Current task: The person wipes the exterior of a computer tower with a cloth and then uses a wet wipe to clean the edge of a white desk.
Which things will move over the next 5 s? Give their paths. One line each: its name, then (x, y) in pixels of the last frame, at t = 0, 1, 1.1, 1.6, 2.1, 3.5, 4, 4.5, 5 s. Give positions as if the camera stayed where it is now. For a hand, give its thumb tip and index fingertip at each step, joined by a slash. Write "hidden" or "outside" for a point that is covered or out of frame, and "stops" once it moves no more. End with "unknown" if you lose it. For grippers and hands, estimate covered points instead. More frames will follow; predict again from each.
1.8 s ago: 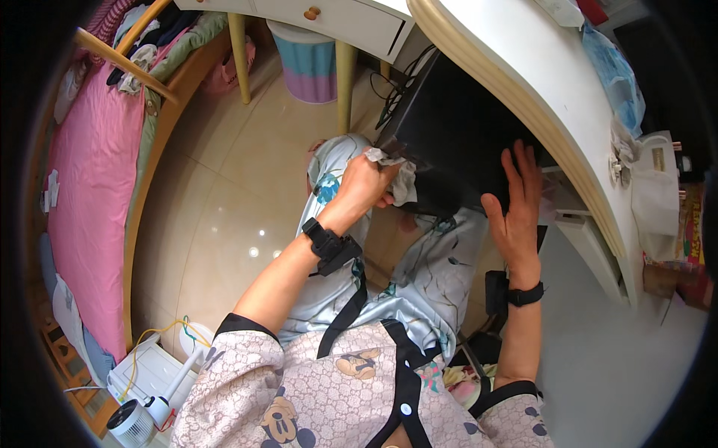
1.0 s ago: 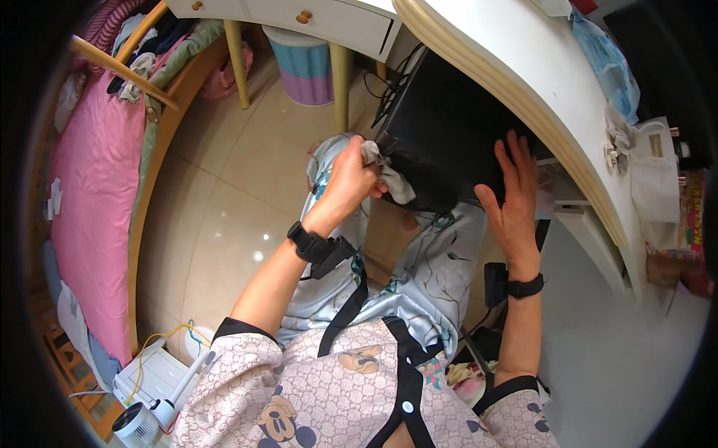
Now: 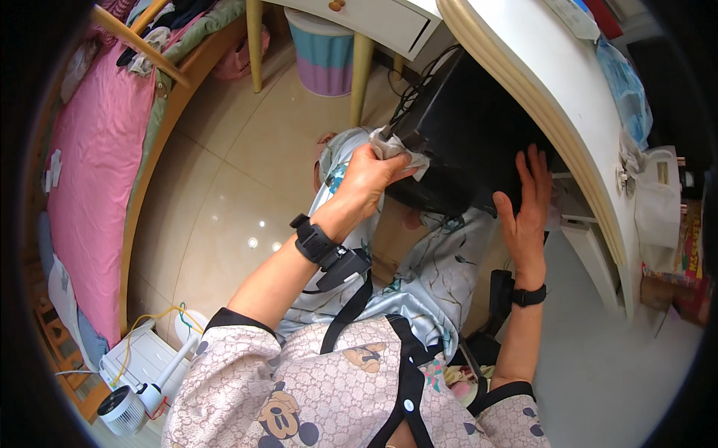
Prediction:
white cleaning cloth: (399, 153) (483, 167) (469, 148) (491, 182) (439, 109) (538, 162) (518, 177) (506, 165) (502, 156)
left hand: (409, 156)/(410, 151) (433, 199)/(488, 172) (417, 167)/(469, 137) (443, 206)/(493, 179) (400, 131)/(452, 90) (459, 146)/(472, 96) (454, 185)/(468, 95) (433, 169)/(462, 88) (438, 172)/(460, 89)

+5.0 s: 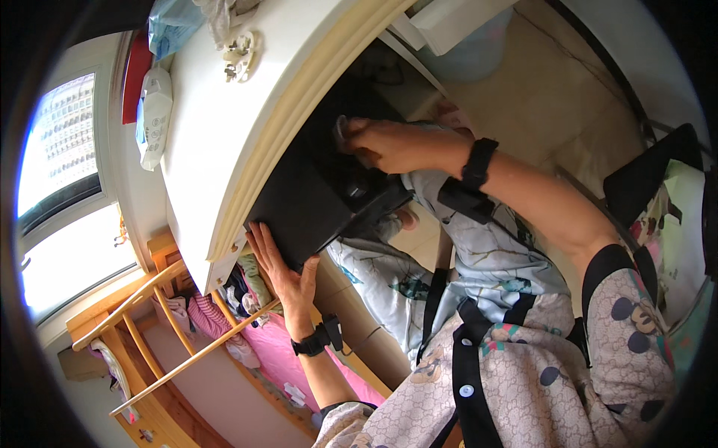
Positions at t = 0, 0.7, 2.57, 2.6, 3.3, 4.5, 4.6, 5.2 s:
white cleaning cloth: (342, 133) (316, 130) (347, 193) (352, 191) (356, 210) (298, 222) (294, 221) (334, 152)
left hand: (322, 254)/(262, 224) (320, 236)/(257, 214) (316, 222)/(260, 211) (316, 223)/(259, 211) (317, 218)/(260, 207) (316, 230)/(263, 211) (316, 229)/(262, 210) (307, 236)/(275, 220)
right hand: (365, 153)/(344, 151) (342, 160)/(329, 153) (346, 176)/(337, 167) (345, 172)/(335, 164) (357, 214)/(350, 209) (319, 222)/(289, 217) (321, 218)/(289, 221) (357, 151)/(328, 150)

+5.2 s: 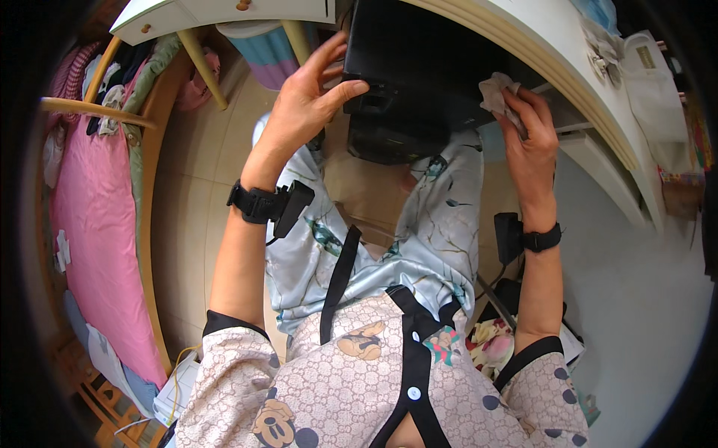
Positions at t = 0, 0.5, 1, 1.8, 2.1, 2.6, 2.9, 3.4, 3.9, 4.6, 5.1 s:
white cleaning cloth: (498, 95) (420, 142) (439, 148) (369, 116) (378, 60) (366, 83) (368, 21) (395, 48) (388, 49) (378, 73) (386, 110)
left hand: (363, 87)/(344, 38) (363, 81)/(357, 49) (364, 105)/(362, 76) (381, 119)/(391, 101) (387, 122)/(396, 104) (360, 84)/(370, 61) (360, 45)/(361, 23) (384, 93)/(392, 57) (390, 97)/(393, 59) (382, 80)/(395, 82) (383, 127)/(389, 116)
right hand: (505, 115)/(506, 93) (442, 159)/(428, 138) (460, 161)/(442, 141) (399, 124)/(370, 103) (382, 67)/(387, 42) (386, 103)/(357, 73) (408, 134)/(426, 44) unknown

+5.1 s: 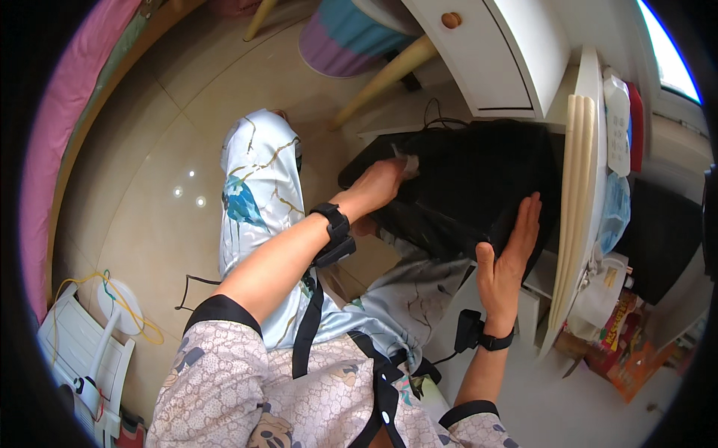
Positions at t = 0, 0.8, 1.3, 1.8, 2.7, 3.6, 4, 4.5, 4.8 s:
white cleaning cloth: (406, 165) (399, 159) (392, 148) (377, 142) (410, 163) (432, 134) (420, 123) (444, 141) (449, 108)
black computer tower: (462, 188) (462, 188) (462, 188) (458, 168) (468, 173) (478, 165) (466, 163) (473, 184) (467, 177)
left hand: (394, 179)/(403, 171) (396, 167)/(386, 166) (390, 159)/(389, 158) (378, 155)/(378, 143) (416, 174)/(408, 161) (434, 145)/(436, 134) (417, 138)/(411, 130) (442, 158)/(447, 146) (442, 118)/(441, 123)
right hand: (476, 241)/(529, 199) (471, 216)/(525, 187) (501, 279)/(525, 269) (435, 237)/(423, 231) (462, 236)/(451, 234) (471, 220)/(458, 222) (463, 211)/(456, 212) (503, 226)/(518, 215) (500, 216)/(515, 208)

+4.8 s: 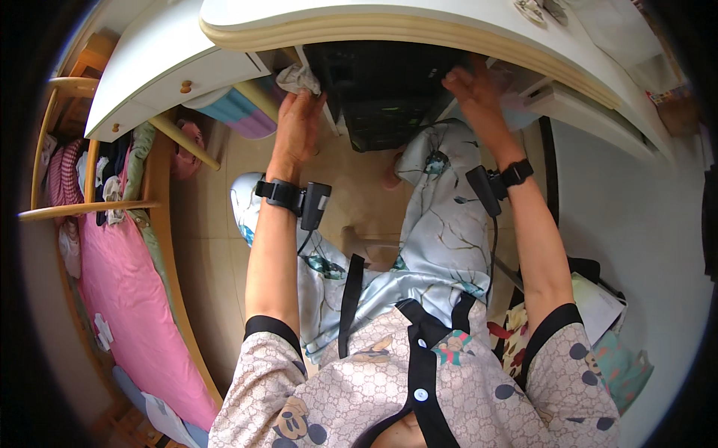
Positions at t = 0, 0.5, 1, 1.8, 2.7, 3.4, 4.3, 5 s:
white cleaning cloth: (298, 80) (367, 149) (379, 111) (390, 108) (448, 113) (417, 100) (364, 99) (365, 101)
left hand: (304, 89)/(311, 90) (367, 159)/(363, 162) (348, 129)/(344, 112) (347, 131)/(341, 110) (344, 130)/(343, 111) (344, 132)/(342, 112) (354, 129)/(352, 110) (357, 129)/(357, 109)
right hand: (449, 76)/(469, 53) (380, 155)/(373, 153) (388, 115)/(392, 100) (405, 120)/(393, 101) (456, 117)/(452, 99) (423, 101)/(420, 101) (364, 101)/(361, 91) (376, 99)/(367, 87)

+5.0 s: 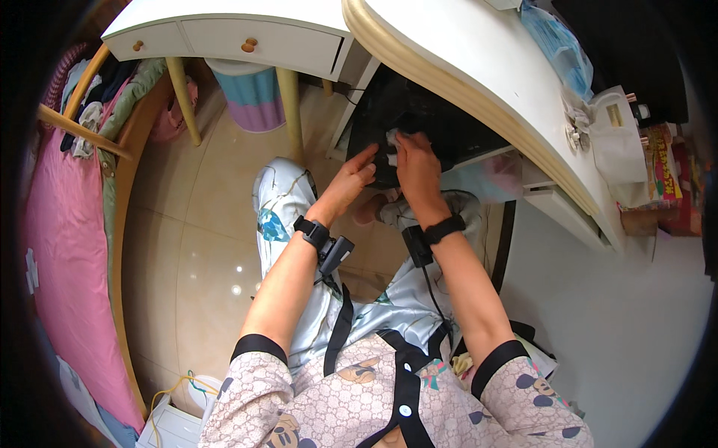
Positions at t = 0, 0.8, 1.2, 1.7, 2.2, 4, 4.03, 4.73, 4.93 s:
white cleaning cloth: (393, 144) (392, 129) (355, 126) (412, 185) (376, 163) (395, 178) (397, 178) (366, 176) (368, 171)
left hand: (373, 166)/(375, 146) (371, 165)/(373, 147) (372, 167)/(375, 155) (369, 164)/(366, 144) (359, 164)/(358, 142) (354, 165)/(359, 150) (355, 164)/(361, 150) (355, 184)/(359, 177) (357, 184)/(359, 175)
right hand: (403, 147)/(399, 133) (415, 141)/(409, 129) (375, 136)/(370, 123) (417, 196)/(417, 192) (378, 164)/(372, 161) (398, 178)/(398, 171) (399, 179)/(400, 172) (370, 178)/(369, 163) (371, 186)/(367, 174)

